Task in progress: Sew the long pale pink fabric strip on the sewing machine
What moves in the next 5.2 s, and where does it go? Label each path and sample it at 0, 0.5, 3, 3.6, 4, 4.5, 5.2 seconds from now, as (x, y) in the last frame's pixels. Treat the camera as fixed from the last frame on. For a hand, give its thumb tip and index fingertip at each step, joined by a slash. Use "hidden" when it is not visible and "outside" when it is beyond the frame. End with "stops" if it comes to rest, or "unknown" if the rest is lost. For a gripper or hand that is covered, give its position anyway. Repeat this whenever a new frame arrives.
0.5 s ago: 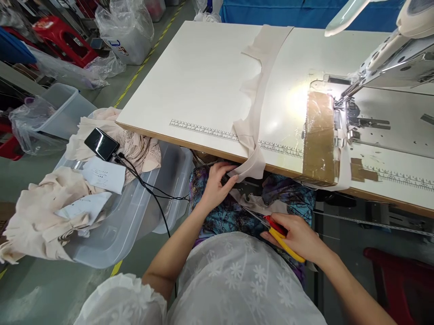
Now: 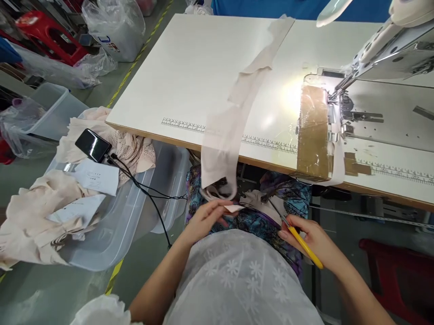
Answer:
scissors with red and yellow handles: (293, 231) (281, 226) (352, 274) (262, 218) (256, 215) (252, 213) (266, 226)
long pale pink fabric strip: (231, 122) (236, 126) (225, 122) (231, 129) (233, 123) (233, 123) (240, 111)
left hand: (225, 207)/(227, 206) (254, 209)/(247, 216) (224, 194)/(221, 197) (228, 205)/(228, 209) (229, 201)/(230, 208) (228, 203)/(227, 210) (221, 175)/(217, 166)
right hand: (275, 230)/(294, 237) (264, 233)/(281, 232) (335, 266)/(345, 275) (247, 225)/(266, 222) (242, 217)/(265, 217) (238, 214)/(260, 215) (250, 227)/(273, 228)

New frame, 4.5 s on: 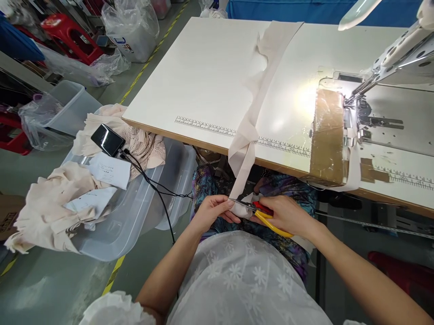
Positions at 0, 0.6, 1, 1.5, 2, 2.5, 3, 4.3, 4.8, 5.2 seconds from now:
scissors with red and yellow handles: (261, 214) (276, 228) (286, 232) (292, 235) (293, 228) (286, 222) (278, 219) (348, 246) (315, 245) (295, 244)
long pale pink fabric strip: (249, 123) (255, 112) (256, 114) (259, 110) (247, 117) (253, 115) (249, 114) (250, 123) (264, 136) (272, 132)
left hand: (239, 202)/(237, 210) (232, 174)/(228, 165) (228, 175)/(229, 181) (236, 172)/(234, 176) (241, 212)/(246, 206) (259, 203)/(252, 209) (254, 200)/(248, 208) (276, 105)/(278, 98) (250, 166)/(243, 172) (255, 209)/(250, 212)
right hand: (247, 214)/(269, 217) (259, 228)/(282, 231) (268, 230)/(291, 235) (273, 233)/(296, 239) (275, 226)/(294, 233) (271, 228)/(287, 227) (262, 220)/(284, 223) (322, 229)/(319, 233) unknown

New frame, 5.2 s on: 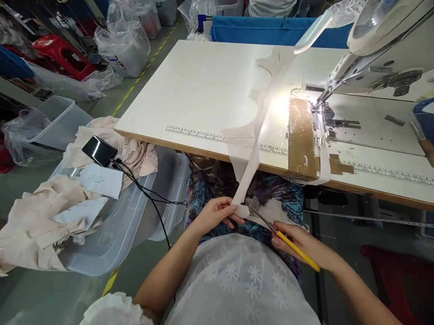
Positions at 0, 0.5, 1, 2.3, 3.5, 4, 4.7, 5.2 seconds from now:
scissors with red and yellow handles: (281, 237) (266, 222) (262, 220) (289, 230) (271, 218) (266, 216) (284, 212) (423, 250)
long pale pink fabric strip: (251, 135) (250, 135) (252, 134) (253, 121) (228, 122) (228, 123) (229, 121) (231, 131)
left hand: (242, 206)/(239, 210) (240, 205)/(236, 212) (238, 203)/(236, 211) (204, 187)/(206, 190) (243, 199)/(238, 208) (243, 199)/(238, 209) (253, 152)/(251, 150) (242, 103)/(243, 104)
right hand: (263, 236)/(277, 240) (250, 225)/(270, 225) (248, 221)/(270, 223) (271, 228)/(295, 235) (254, 221)/(273, 221) (251, 219)/(271, 219) (265, 210)/(273, 216) (380, 236)/(376, 251)

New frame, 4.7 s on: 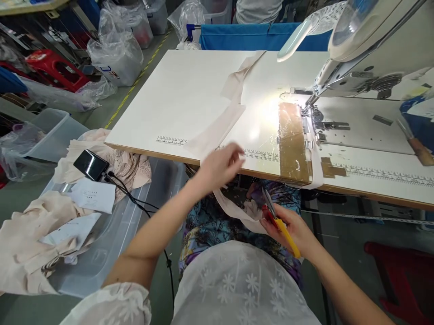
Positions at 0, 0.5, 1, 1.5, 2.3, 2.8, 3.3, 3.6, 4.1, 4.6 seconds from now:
scissors with red and yellow handles: (278, 221) (420, 256) (324, 259) (263, 237) (255, 230) (265, 239) (284, 237) (272, 233) (264, 231) (259, 228)
long pale pink fabric strip: (218, 131) (220, 141) (234, 145) (239, 145) (239, 143) (244, 134) (222, 123) (211, 135) stops
left hand: (244, 161)/(242, 159) (231, 112)/(232, 113) (232, 217)/(228, 219) (231, 221)/(231, 226) (233, 220)/(231, 227) (223, 191)/(221, 181) (189, 206)/(188, 207) (234, 222)/(237, 223) (235, 214)/(233, 222) (233, 213)/(231, 222)
right hand: (259, 220)/(267, 226) (376, 244)/(374, 258) (307, 259)/(317, 263) (250, 243)/(268, 243) (242, 233)/(262, 235) (252, 240)/(273, 242) (266, 236)/(288, 241) (253, 235)/(273, 238) (249, 239)/(268, 236) (246, 231)/(267, 233)

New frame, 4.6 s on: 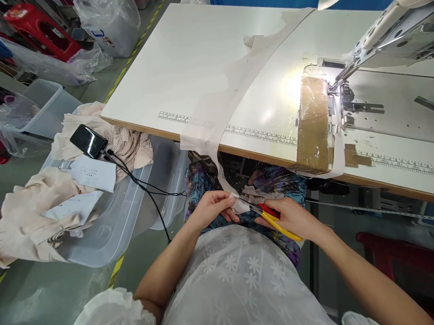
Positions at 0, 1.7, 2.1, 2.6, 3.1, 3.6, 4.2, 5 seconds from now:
scissors with red and yellow handles: (267, 214) hidden (270, 225) (260, 218) (259, 215) (261, 220) (283, 221) (277, 222)
long pale pink fabric strip: (220, 107) (233, 121) (239, 123) (239, 122) (240, 120) (247, 109) (247, 109) (226, 111)
left hand: (241, 198)/(237, 207) (228, 197)/(223, 199) (234, 205)/(232, 209) (234, 205)/(232, 212) (233, 205)/(230, 212) (225, 193)/(222, 188) (215, 174)/(214, 171) (205, 197)/(208, 196)

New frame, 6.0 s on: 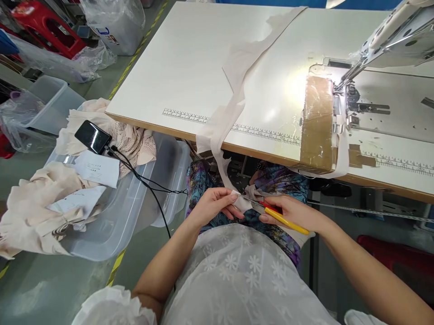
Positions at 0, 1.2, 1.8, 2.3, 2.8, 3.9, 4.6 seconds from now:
scissors with red and yellow handles: (271, 211) (268, 210) (272, 204) (312, 229) (355, 256) (264, 213) (275, 222)
long pale pink fabric strip: (231, 110) (232, 109) (230, 113) (225, 125) (248, 119) (256, 118) (262, 110)
left hand: (244, 195)/(240, 204) (247, 196)/(241, 206) (262, 194)/(254, 199) (235, 104)/(232, 108) (235, 191)/(231, 197) (240, 200)/(236, 205) (237, 167)/(234, 167)
right hand: (254, 216)/(274, 215) (255, 212)/(273, 214) (255, 204)/(267, 208) unknown

